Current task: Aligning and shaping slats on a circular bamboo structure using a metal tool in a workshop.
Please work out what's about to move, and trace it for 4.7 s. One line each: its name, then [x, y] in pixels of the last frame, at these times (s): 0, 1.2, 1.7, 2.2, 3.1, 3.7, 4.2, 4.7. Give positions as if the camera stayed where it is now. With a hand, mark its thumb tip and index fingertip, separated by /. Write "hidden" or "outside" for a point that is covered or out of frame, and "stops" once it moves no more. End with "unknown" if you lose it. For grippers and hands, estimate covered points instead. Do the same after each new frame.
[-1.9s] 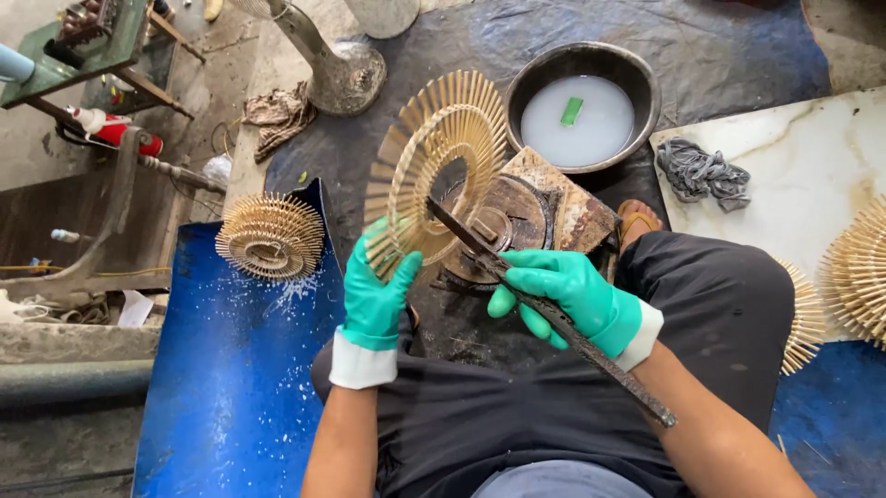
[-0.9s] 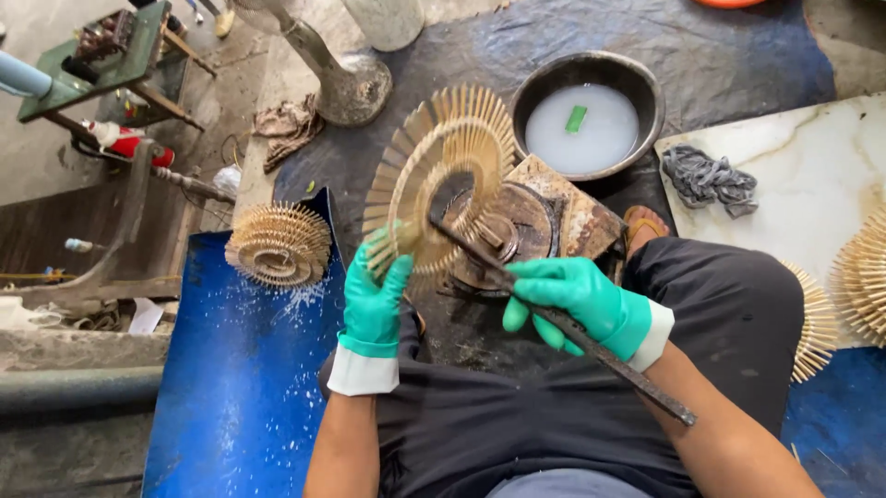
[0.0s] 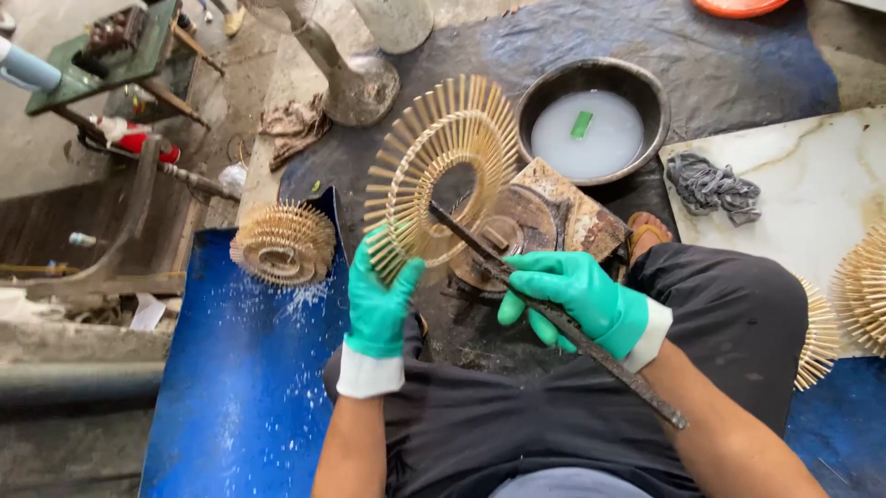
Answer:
spoked circular bamboo frame: [442, 177] [426, 183] [446, 169] [435, 192] [430, 193] [437, 193] [441, 196] [448, 184]
long flat metal tool: [556, 317] [553, 317] [554, 322] [556, 337] [550, 324] [556, 326] [560, 333] [563, 321]
left hand: [415, 260]/[395, 231] [403, 258]/[388, 241] [421, 261]/[403, 230] [405, 264]/[391, 248] [405, 261]/[389, 244] [414, 266]/[395, 244] [406, 267]/[392, 251] [418, 270]/[400, 241]
right hand: [522, 278]/[500, 274] [525, 273]/[508, 252] [522, 284]/[498, 272] [516, 301]/[494, 281] [518, 276]/[500, 266] [518, 284]/[495, 276] [516, 299]/[493, 285] [525, 280]/[509, 297]

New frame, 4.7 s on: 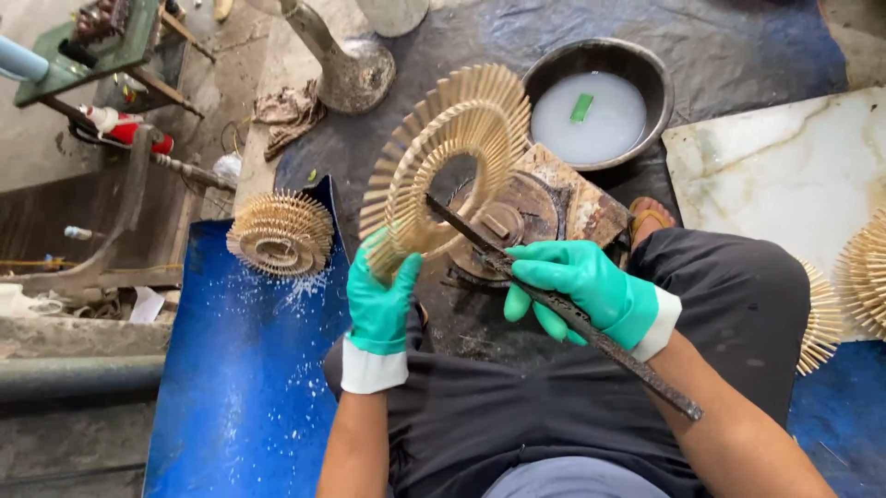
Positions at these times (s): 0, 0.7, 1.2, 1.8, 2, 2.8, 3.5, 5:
spoked circular bamboo frame: [444, 169] [429, 197] [482, 238] [482, 241] [483, 242] [486, 246] [490, 260] [482, 248]
long flat metal tool: [562, 308] [594, 223] [576, 232] [557, 213] [558, 216] [555, 219] [583, 243] [558, 246]
round metal turntable mold: [500, 224] [500, 224] [500, 224] [476, 235] [476, 237] [482, 232] [481, 249] [480, 239]
left hand: [415, 257]/[397, 228] [402, 258]/[394, 240] [480, 300]/[460, 262] [448, 276]/[418, 258] [447, 275]/[418, 258] [498, 257]/[498, 224] [452, 259]/[448, 239] [485, 273]/[465, 240]
right hand: [524, 267]/[507, 284] [589, 189]/[557, 194] [548, 233]/[557, 238] [537, 226]/[546, 231] [538, 226]/[547, 231] [538, 227]/[549, 230] [571, 239]/[582, 242] [569, 234]/[584, 249]

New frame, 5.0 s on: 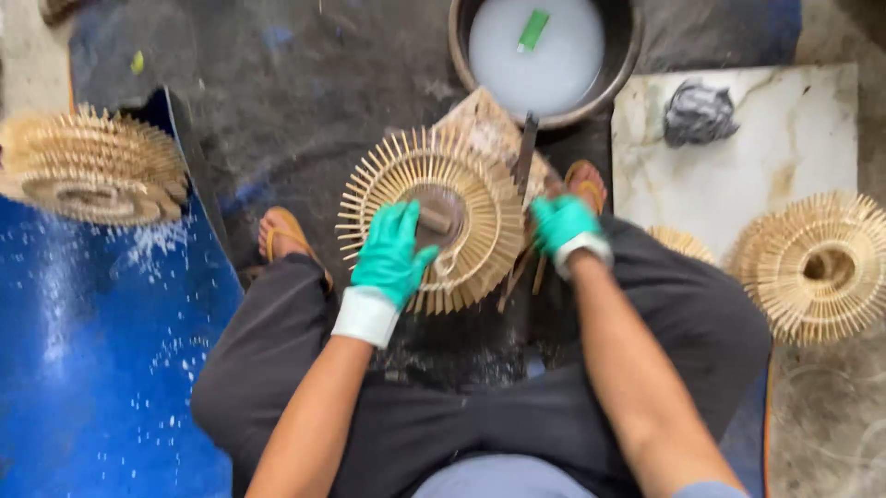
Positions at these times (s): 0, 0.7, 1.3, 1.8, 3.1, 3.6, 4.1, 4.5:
long flat metal tool: [518, 210] [524, 220] [650, 198] [586, 329] [598, 359] [595, 348] stops
left hand: [434, 253]/[409, 205] [439, 253]/[414, 197] [441, 236]/[422, 190] [439, 243]/[441, 193] [446, 242]/[430, 186] [449, 251]/[441, 197] [430, 231]/[453, 200] [444, 246]/[439, 193]
right hand: [534, 200]/[545, 216] [522, 212]/[531, 228] [544, 246]/[532, 243] [510, 295]/[500, 273] [522, 309]/[512, 290] stops

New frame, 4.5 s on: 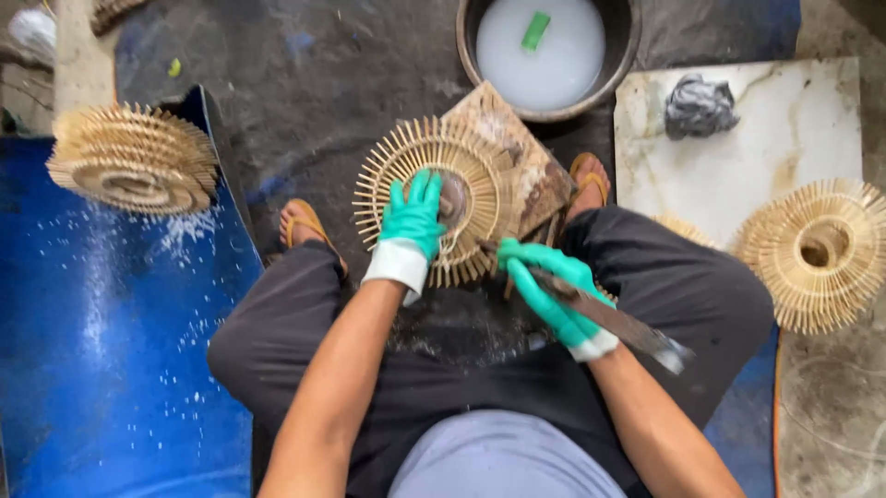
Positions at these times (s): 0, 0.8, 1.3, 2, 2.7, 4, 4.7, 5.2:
spoked circular bamboo frame: [438, 201] [433, 206] [430, 207] [432, 200] [430, 204] [414, 202] [414, 202] [424, 200]
long flat metal tool: [581, 302] [578, 278] [553, 304] [571, 238] [548, 250] [537, 211] [490, 140] [564, 182]
round metal turntable mold: [443, 199] [439, 203] [437, 204] [437, 199] [438, 199] [418, 204] [418, 204] [432, 197]
thin bamboo stick: hidden hidden hidden hidden hidden [502, 233] [448, 170] [547, 205]
left hand: [445, 232]/[440, 182] [450, 233]/[423, 177] [447, 232]/[428, 176] [445, 228]/[421, 172] [447, 231]/[429, 180] [385, 164]/[368, 133] [415, 174]/[420, 159] [444, 228]/[421, 178]
right hand: [517, 274]/[506, 255] [568, 252]/[569, 217] [538, 276]/[531, 253] [543, 229]/[542, 232] [527, 251]/[525, 255] [513, 232]/[508, 220] [467, 164]/[472, 168] [545, 200]/[559, 210]

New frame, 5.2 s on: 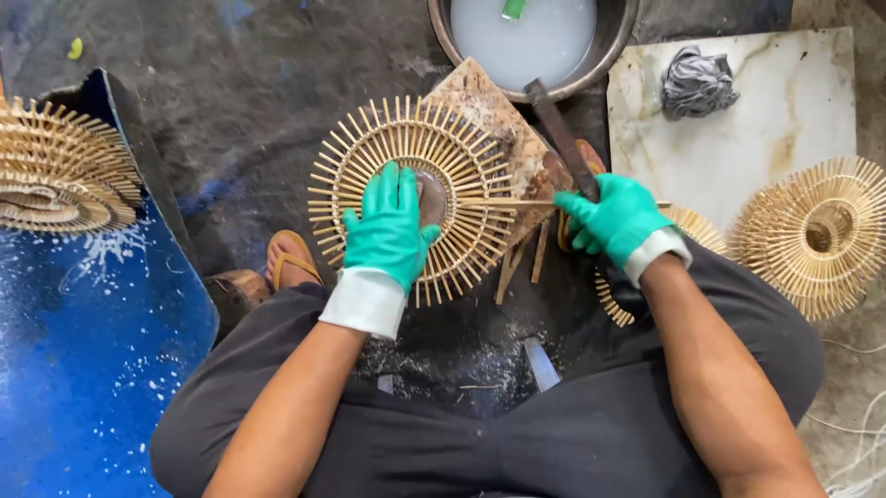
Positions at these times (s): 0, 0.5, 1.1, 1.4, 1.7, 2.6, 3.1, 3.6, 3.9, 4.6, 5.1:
long flat metal tool: [581, 177] [557, 173] [568, 165] [711, 231] [706, 238] [595, 158] [597, 319] [576, 342] [577, 301] [560, 197] [561, 356]
thin bamboo stick: [561, 203] [558, 203] [527, 196] [517, 239] [516, 232] [570, 193] [570, 247] [563, 314] [541, 280] [558, 214] [540, 312]
left hand: [437, 232]/[407, 172] [440, 230]/[406, 173] [442, 229]/[406, 174] [438, 233]/[410, 177] [436, 234]/[411, 173] [426, 234]/[413, 184] [433, 235]/[420, 187] [433, 234]/[423, 186] [430, 235]/[424, 187] [433, 237]/[401, 176] [432, 234]/[400, 176]
right hand: [559, 199]/[573, 209] [538, 201]/[554, 209] [541, 193]/[543, 207] [545, 225]/[527, 210] [541, 222]/[526, 209] [547, 190]/[570, 199] [581, 253]/[538, 259] [560, 283]/[508, 283] [565, 260]/[536, 260] [529, 212]/[565, 204] [549, 298]/[509, 325]

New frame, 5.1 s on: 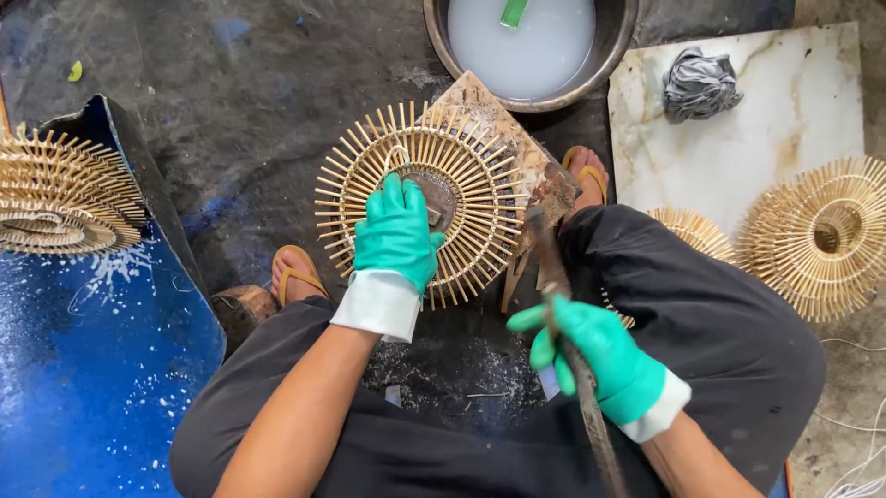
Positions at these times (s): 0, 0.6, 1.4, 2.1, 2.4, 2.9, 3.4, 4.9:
long flat metal tool: [573, 360] [625, 189] [591, 200] [571, 178] [587, 192] [569, 363] [594, 339] [576, 182]
thin bamboo stick: [551, 315] [576, 206] [585, 201] [569, 204] [578, 208] [535, 318] [566, 301] [577, 203]
left hand: [440, 237]/[407, 180] [438, 238]/[418, 177] [441, 244]/[422, 178] [446, 241]/[416, 179] [446, 243]/[422, 181] [452, 237]/[425, 181] [451, 237]/[429, 177] [447, 248]/[423, 189]
right hand: [559, 301]/[519, 328] [588, 197]/[597, 202] [564, 191]/[580, 197] [542, 203]/[579, 202] [557, 200]/[576, 209] [546, 297]/[513, 328] [572, 279]/[537, 308] [549, 201]/[589, 191]

